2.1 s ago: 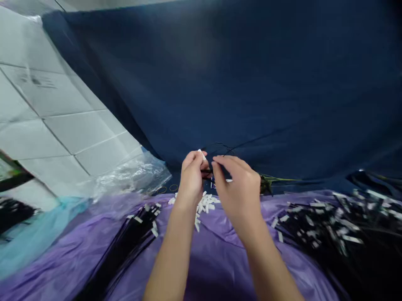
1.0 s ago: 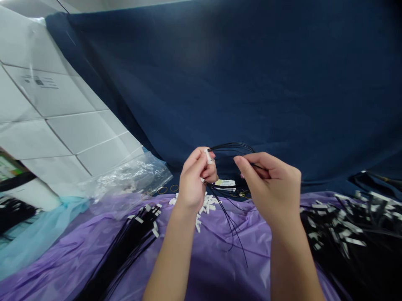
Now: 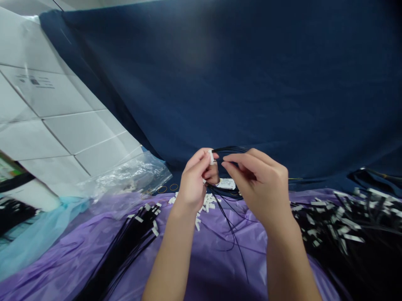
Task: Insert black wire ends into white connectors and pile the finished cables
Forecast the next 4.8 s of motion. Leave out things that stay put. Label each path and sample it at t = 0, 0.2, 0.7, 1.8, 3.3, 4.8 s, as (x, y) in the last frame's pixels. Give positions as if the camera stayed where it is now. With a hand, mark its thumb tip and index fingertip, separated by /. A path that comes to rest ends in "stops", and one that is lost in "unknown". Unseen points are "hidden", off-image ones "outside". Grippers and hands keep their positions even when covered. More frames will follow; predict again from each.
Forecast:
black wire cable with white connectors: (231, 150) (229, 152) (229, 151) (218, 136) (226, 142) (227, 145)
left hand: (214, 153)/(217, 158) (215, 153)/(218, 161) (215, 151)/(218, 159) (193, 153)/(192, 155) (196, 147)/(201, 150) (204, 149)/(210, 153)
right hand: (229, 164)/(224, 162) (227, 162)/(225, 164) (227, 163)/(223, 160) (221, 181)/(239, 198) (267, 159)/(269, 159) (231, 166)/(231, 170)

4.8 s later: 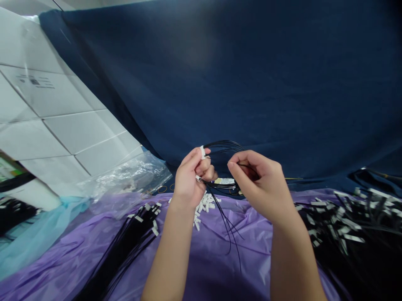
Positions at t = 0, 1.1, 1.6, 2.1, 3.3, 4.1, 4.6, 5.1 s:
black wire cable with white connectors: (226, 145) (230, 154) (226, 147) (223, 141) (219, 145) (226, 146) (228, 149) (229, 150)
left hand: (203, 149)/(209, 153) (218, 153)/(222, 161) (203, 151)/(208, 154) (192, 151)/(194, 151) (198, 151)/(200, 152) (206, 150)/(211, 153) (210, 151)/(214, 156) (212, 152)/(216, 158)
right hand: (231, 166)/(230, 170) (227, 165)/(224, 166) (241, 160)/(238, 151) (220, 181)/(221, 191) (225, 164)/(224, 158) (239, 166)/(239, 161) (237, 162)/(246, 163) (237, 164)/(246, 166)

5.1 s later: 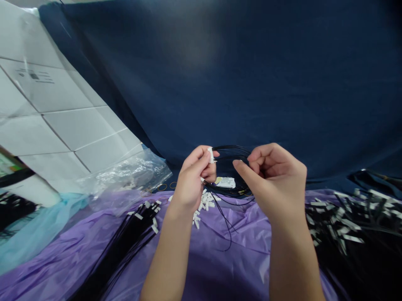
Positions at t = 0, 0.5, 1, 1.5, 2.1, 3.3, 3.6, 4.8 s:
black wire cable with white connectors: (231, 148) (232, 156) (234, 159) (222, 138) (209, 132) (217, 133) (221, 134) (227, 142)
left hand: (214, 150)/(218, 157) (221, 153)/(224, 162) (230, 156)/(229, 168) (192, 148)/(196, 149) (184, 151)/(185, 149) (184, 147)/(186, 149) (192, 141)/(198, 146) (201, 145)/(209, 153)
right hand: (239, 163)/(249, 164) (233, 165)/(240, 169) (233, 172)/(240, 177) (246, 172)/(246, 169) (224, 200)/(215, 197) (287, 144)/(295, 139) (235, 160)/(231, 165) (237, 163)/(235, 165)

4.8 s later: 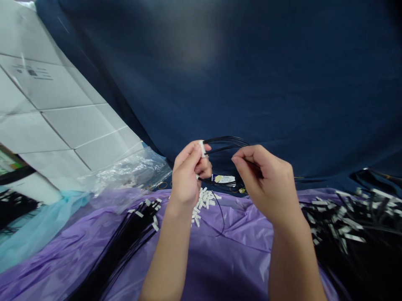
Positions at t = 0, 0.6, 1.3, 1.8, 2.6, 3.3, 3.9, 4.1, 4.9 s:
black wire cable with white connectors: (227, 140) (227, 143) (228, 147) (229, 147) (228, 151) (215, 131) (217, 132) (229, 139) (238, 145)
left hand: (201, 143)/(209, 150) (203, 146)/(210, 154) (206, 148)/(213, 152) (208, 148)/(214, 154) (211, 147)/(217, 156) (179, 145)/(182, 146) (184, 144)/(190, 145) (201, 141)/(207, 146) (214, 143)/(219, 149)
right hand: (237, 161)/(236, 163) (237, 164)/(235, 167) (232, 172)/(230, 176) (237, 168)/(233, 172) (227, 166)/(224, 169) (218, 185)/(222, 209) (294, 137)/(284, 137) (315, 143)/(262, 154) (235, 165)/(257, 185)

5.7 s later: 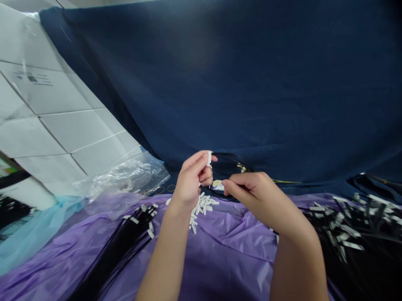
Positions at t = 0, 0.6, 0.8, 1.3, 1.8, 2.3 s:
black wire cable with white connectors: (231, 156) (230, 156) (229, 156) (230, 159) (224, 154) (271, 168)
left hand: (210, 153)/(215, 160) (209, 152)/(214, 160) (209, 153)/(214, 159) (213, 153)/(218, 161) (206, 151)/(212, 157) (210, 166)/(222, 178)
right hand: (225, 183)/(237, 201) (230, 170)/(225, 181) (231, 173)/(227, 186) (222, 172)/(229, 190) (217, 173)/(219, 171) (273, 141)/(247, 155)

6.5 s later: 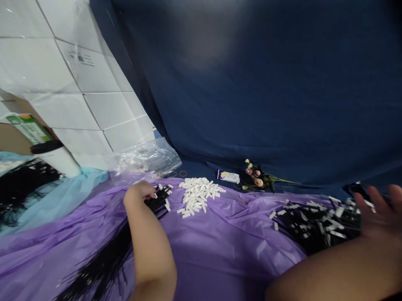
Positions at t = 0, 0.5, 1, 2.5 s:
black wire cable with white connector: hidden hidden (91, 178) (128, 169)

